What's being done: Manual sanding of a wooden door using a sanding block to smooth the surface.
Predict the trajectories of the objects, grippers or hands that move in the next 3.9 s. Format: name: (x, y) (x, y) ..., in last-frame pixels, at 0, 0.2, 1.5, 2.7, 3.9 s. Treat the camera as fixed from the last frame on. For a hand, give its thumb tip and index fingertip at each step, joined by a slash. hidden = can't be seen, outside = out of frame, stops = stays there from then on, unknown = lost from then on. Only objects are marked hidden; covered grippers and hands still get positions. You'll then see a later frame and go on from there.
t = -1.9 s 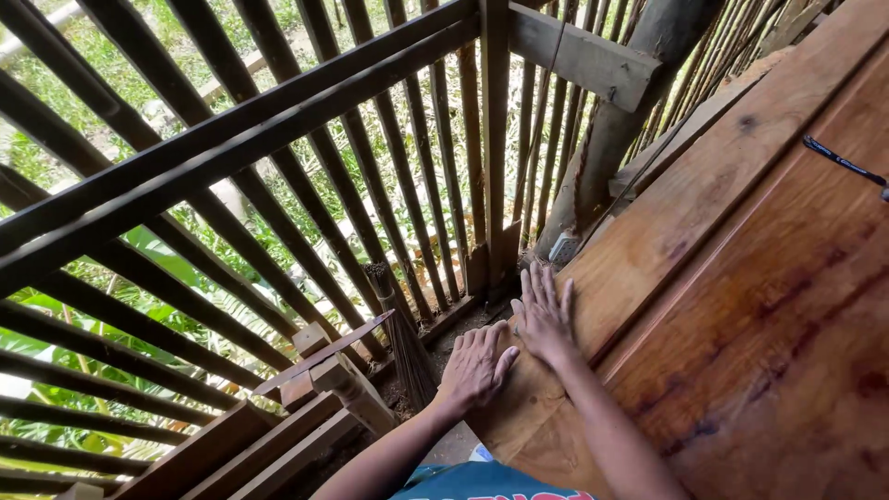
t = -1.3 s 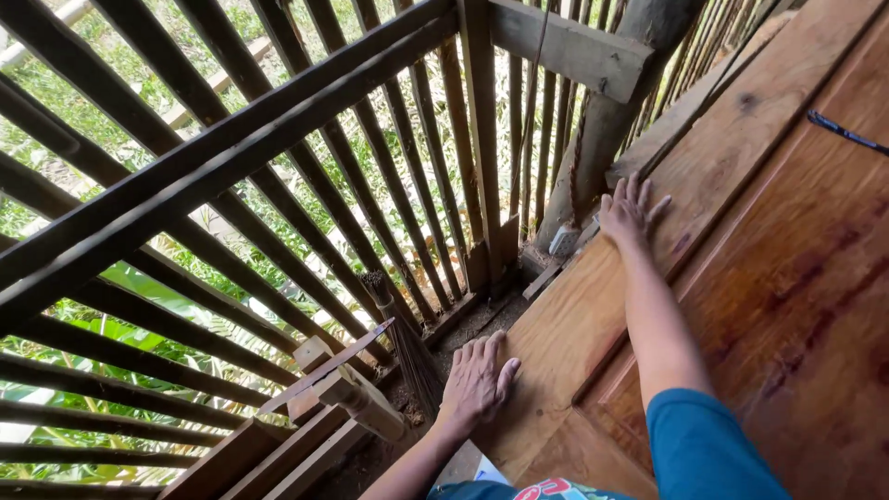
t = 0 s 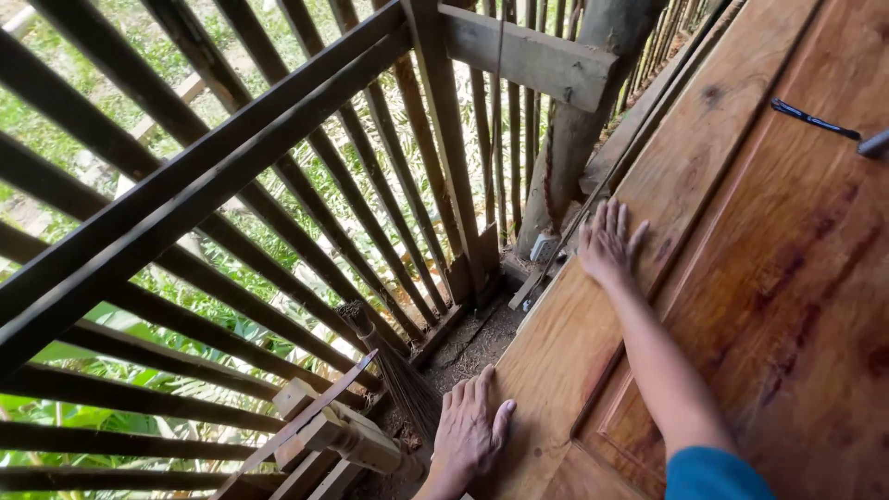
left hand: (512, 401)/(487, 364) (512, 398)/(486, 363) (504, 407)/(482, 365) (500, 407)/(480, 364) (484, 412)/(469, 366)
right hand: (586, 221)/(608, 197) (600, 210)/(618, 168) (594, 235)/(609, 208) (632, 230)/(668, 197) (540, 317)/(565, 283)

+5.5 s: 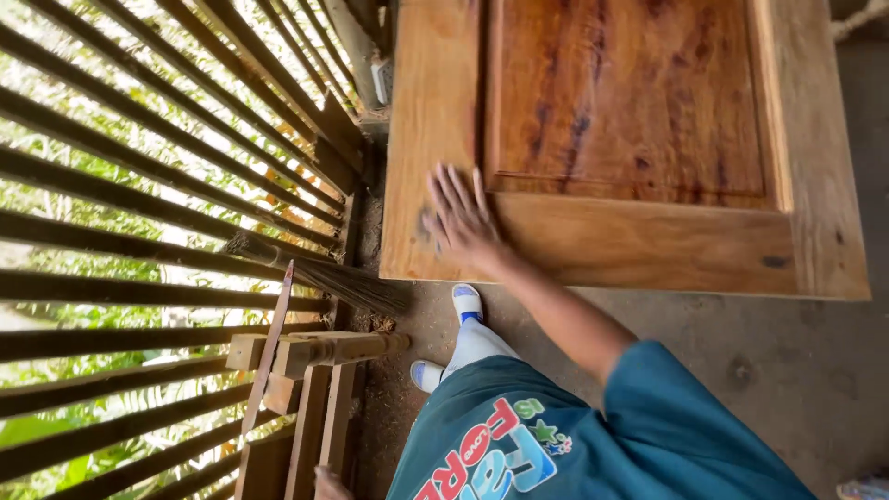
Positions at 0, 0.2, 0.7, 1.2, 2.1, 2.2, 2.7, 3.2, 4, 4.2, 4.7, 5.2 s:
small grey sanding block: hidden hidden hidden hidden hidden hidden hidden (501, 314) (500, 295) (509, 296) (491, 297) (471, 292)
right hand: (427, 214)/(434, 171) (419, 143)/(438, 103) (377, 290)/(389, 241) (440, 318)/(444, 272) (505, 288)/(517, 240) (559, 277)/(571, 233) (546, 258)/(578, 222) (609, 219)/(644, 195) (638, 225)/(642, 183) (674, 216)/(668, 191) (715, 202)/(700, 213) (734, 182)/(735, 170)

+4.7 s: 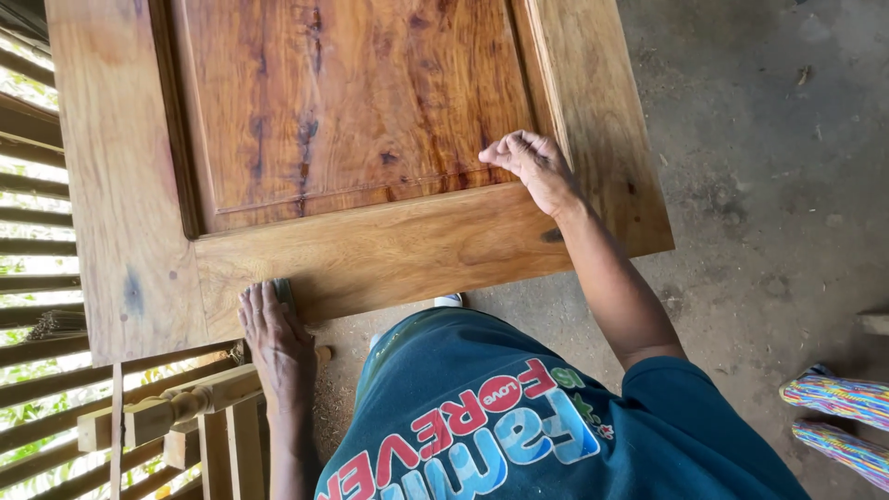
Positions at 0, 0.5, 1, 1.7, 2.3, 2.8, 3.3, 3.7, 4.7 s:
small grey sanding block: (281, 290) (259, 288) (265, 297) (245, 293) (318, 164) (294, 51) outside (294, 115) (303, 76)
left hand: (285, 306)/(265, 283) (272, 308)/(248, 279) (293, 331)/(255, 289) (239, 323)/(234, 279) (320, 184)/(306, 150) (330, 113)/(286, 70) outside (331, 155)/(286, 110) (333, 111)/(294, 64)
right hand: (510, 138)/(499, 153) (521, 112)/(520, 98) (363, 174)/(360, 140) (267, 120)/(275, 71) (442, 170)/(456, 130) (493, 172)/(506, 143) (494, 173)/(508, 145) (487, 158)/(496, 132) (492, 162)/(501, 137)

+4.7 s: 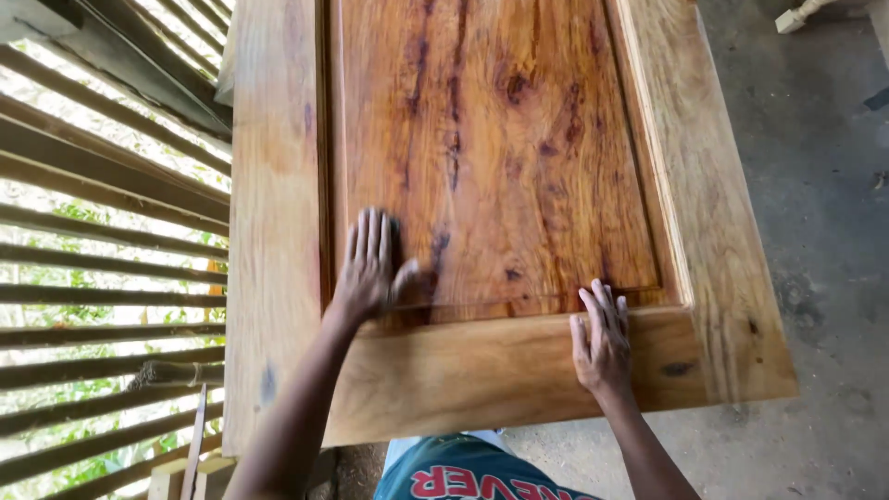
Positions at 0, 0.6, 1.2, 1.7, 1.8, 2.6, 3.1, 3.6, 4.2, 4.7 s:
small grey sanding block: (388, 226) (399, 90) (407, 273) (412, 102) (411, 105) (404, 130) (402, 273) (428, 95) (395, 276) (358, 129)
left hand: (415, 259)/(379, 214) (419, 121)/(393, 85) (422, 310)/(404, 257) (429, 131)/(407, 96) (433, 113)/(407, 82) (421, 168)/(402, 126) (415, 313)/(400, 256) (442, 126)/(424, 90) (398, 322)/(394, 272) (380, 164)/(352, 128)

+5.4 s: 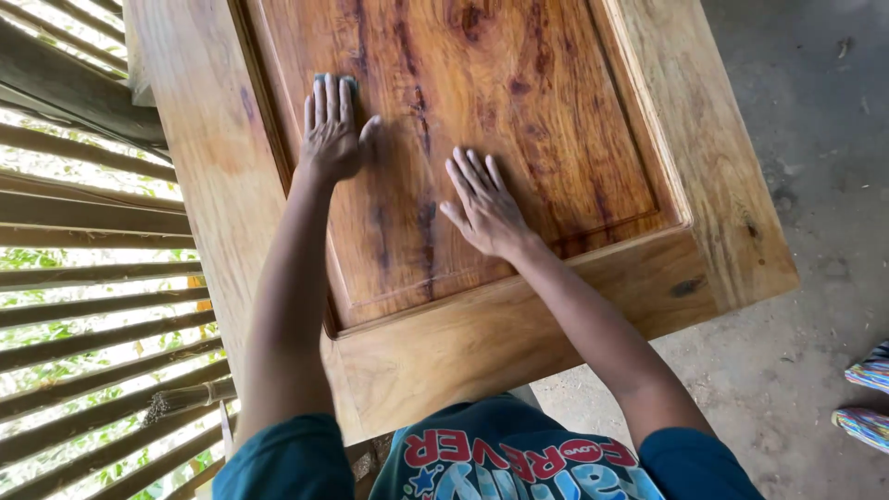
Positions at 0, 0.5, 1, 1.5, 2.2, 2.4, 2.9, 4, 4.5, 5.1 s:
small grey sanding block: (343, 87) (357, 260) (351, 264) (472, 261) (573, 275) (607, 308) (584, 302) (444, 35) (471, 208) (470, 148)
left hand: (379, 122)/(342, 82) (382, 312)/(357, 261) (361, 299)/(359, 272) (483, 289)/(491, 262) (540, 315)/(548, 288) (591, 361)/(621, 335) (592, 355)/(606, 322) (466, 66)/(453, 32) (479, 239)/(475, 204) (465, 178)/(472, 141)
right hand: (443, 206)/(452, 159) (503, 299)/(501, 254) (667, 286)/(671, 262) (661, 273)/(666, 254) (628, 271)/(561, 275) (645, 283)/(580, 283) (605, 290)/(575, 292) (664, 264)/(675, 241) stops

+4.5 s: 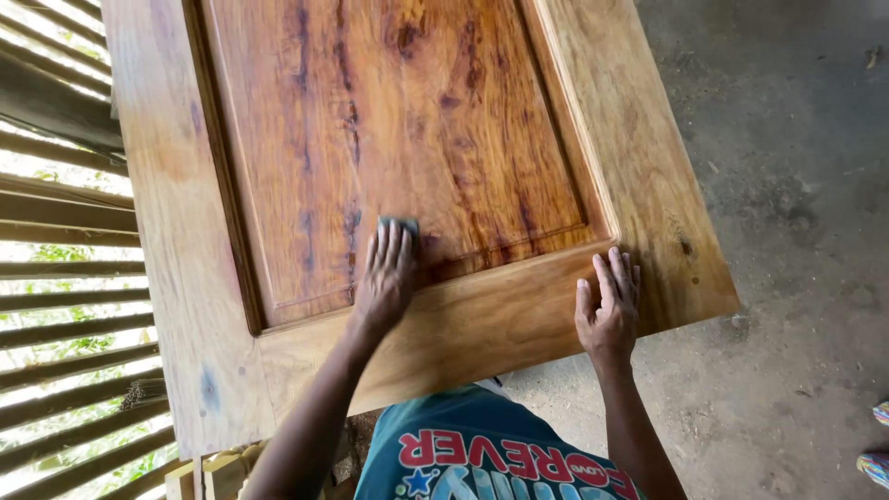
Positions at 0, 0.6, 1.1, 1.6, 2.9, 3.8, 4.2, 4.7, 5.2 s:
small grey sanding block: (399, 229) (403, 169) (405, 96) (445, 269) (444, 222) (427, 252) (418, 184) (386, 141) (394, 236)
left hand: (408, 259)/(402, 225) (400, 199)/(404, 163) (406, 130)/(409, 94) (430, 301)/(446, 270) (433, 251)/(438, 208) (414, 283)/(427, 253) (415, 217)/(423, 185) (400, 172)/(398, 143) (409, 263)/(404, 234)

